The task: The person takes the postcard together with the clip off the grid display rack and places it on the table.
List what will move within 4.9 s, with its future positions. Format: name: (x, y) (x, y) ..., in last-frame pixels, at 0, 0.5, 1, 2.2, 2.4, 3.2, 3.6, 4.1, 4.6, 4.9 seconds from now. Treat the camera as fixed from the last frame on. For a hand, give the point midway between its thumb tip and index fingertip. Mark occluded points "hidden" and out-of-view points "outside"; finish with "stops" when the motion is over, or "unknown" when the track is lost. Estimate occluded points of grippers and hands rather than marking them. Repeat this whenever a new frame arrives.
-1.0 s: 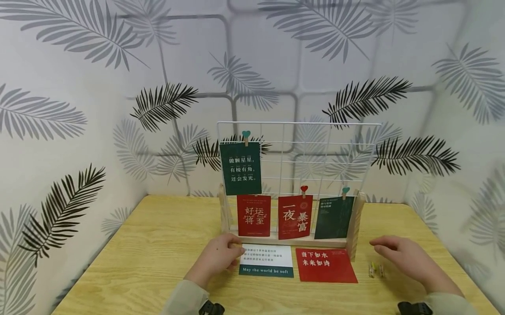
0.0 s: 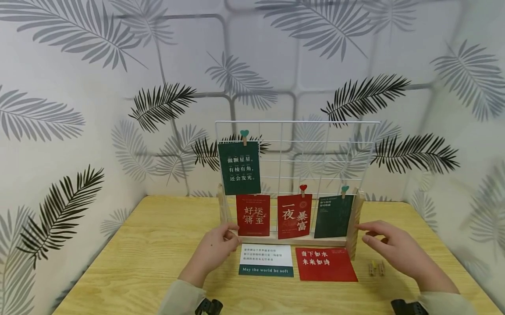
left hand: (244, 227) (240, 216) (239, 211) (233, 194) (231, 189) (225, 179) (225, 176) (225, 171) stops
right hand: (350, 225) (335, 219) (322, 209) (301, 175) (297, 171) (280, 156) (270, 148) (256, 139) (250, 137) (247, 136)

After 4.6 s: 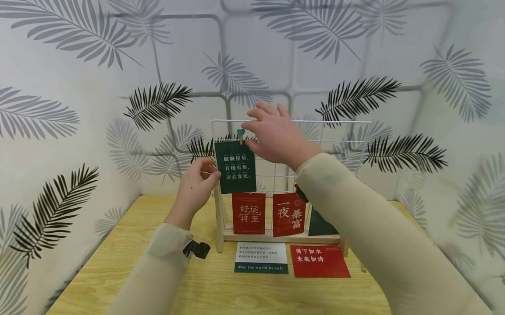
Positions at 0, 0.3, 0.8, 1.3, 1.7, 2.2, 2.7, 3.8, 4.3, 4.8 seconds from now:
green postcard with three lines of large text: (235, 167) (235, 167) (235, 168) (234, 168) (233, 168) (234, 168) (233, 171) (242, 181) (251, 191) (256, 195)
teal heart wooden clip: (241, 135) (239, 135) (240, 136) (239, 138) (240, 139) (242, 138) (245, 133) (268, 152) (288, 163) (299, 170)
left hand: (222, 166) (223, 168) (224, 168) (223, 168) (222, 168) (223, 168) (222, 171) (229, 181) (238, 188) (242, 193)
right hand: (246, 137) (243, 135) (244, 136) (243, 135) (244, 135) (245, 135) (250, 130) (272, 149) (291, 158) (301, 164)

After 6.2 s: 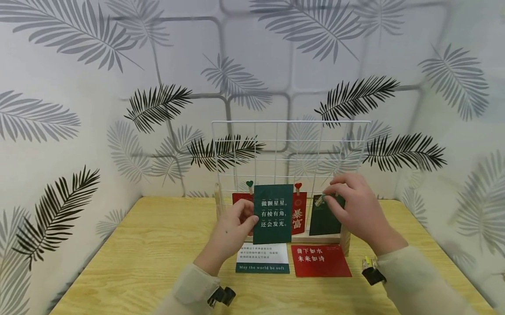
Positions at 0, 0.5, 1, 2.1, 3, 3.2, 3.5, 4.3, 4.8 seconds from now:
green postcard with three lines of large text: (273, 214) (281, 223) (292, 239) (321, 285) (328, 298) (333, 299) stops
teal heart wooden clip: (320, 200) (331, 211) (341, 221) (377, 251) (381, 262) stops
left hand: (259, 209) (266, 218) (277, 230) (302, 269) (309, 284) (313, 287) (316, 288) (315, 274) (314, 264)
right hand: (321, 193) (331, 204) (340, 214) (369, 239) (372, 249) (372, 250) (372, 250) (366, 245) (363, 236)

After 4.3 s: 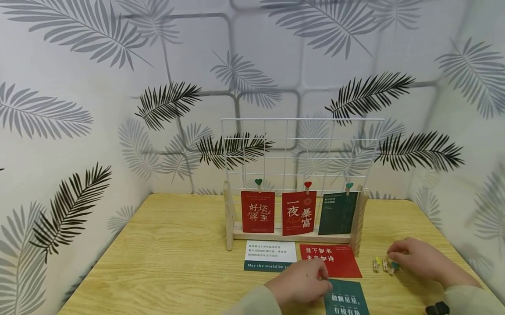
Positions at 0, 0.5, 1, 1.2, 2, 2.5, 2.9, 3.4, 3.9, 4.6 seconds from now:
left hand: (325, 275) (323, 264) (322, 251) (320, 245) (319, 230) (319, 222) (319, 219) (321, 213) stops
right hand: (377, 246) (375, 237) (370, 225) (370, 218) (365, 198) (355, 191) (349, 187) (342, 182) stops

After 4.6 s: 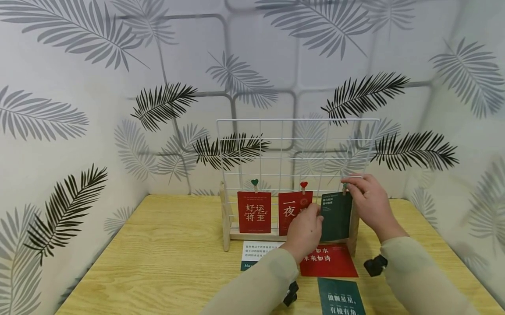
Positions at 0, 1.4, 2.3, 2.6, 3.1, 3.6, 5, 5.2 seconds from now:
green postcard with small corner text: (335, 217) (333, 222) (329, 227) (328, 227) (326, 231) (317, 245) (298, 290) (296, 293)
teal heart wooden clip: (345, 187) (351, 188) (358, 194) (358, 196) (361, 200) (368, 209) (394, 248) (395, 253)
left hand: (320, 210) (316, 211) (310, 214) (309, 214) (306, 218) (298, 229) (281, 254) (279, 260)
right hand: (339, 180) (347, 180) (353, 186) (352, 188) (355, 191) (361, 199) (379, 234) (381, 239)

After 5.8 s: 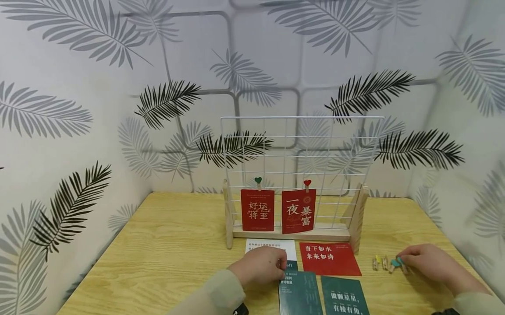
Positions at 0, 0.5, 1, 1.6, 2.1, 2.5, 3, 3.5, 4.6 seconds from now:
left hand: (283, 265) (283, 265) (286, 259) (287, 250) (286, 244) (286, 238) (284, 230) (281, 219) (283, 206)
right hand: (387, 248) (387, 248) (384, 240) (374, 227) (362, 217) (351, 212) (338, 205) (326, 195) (305, 180)

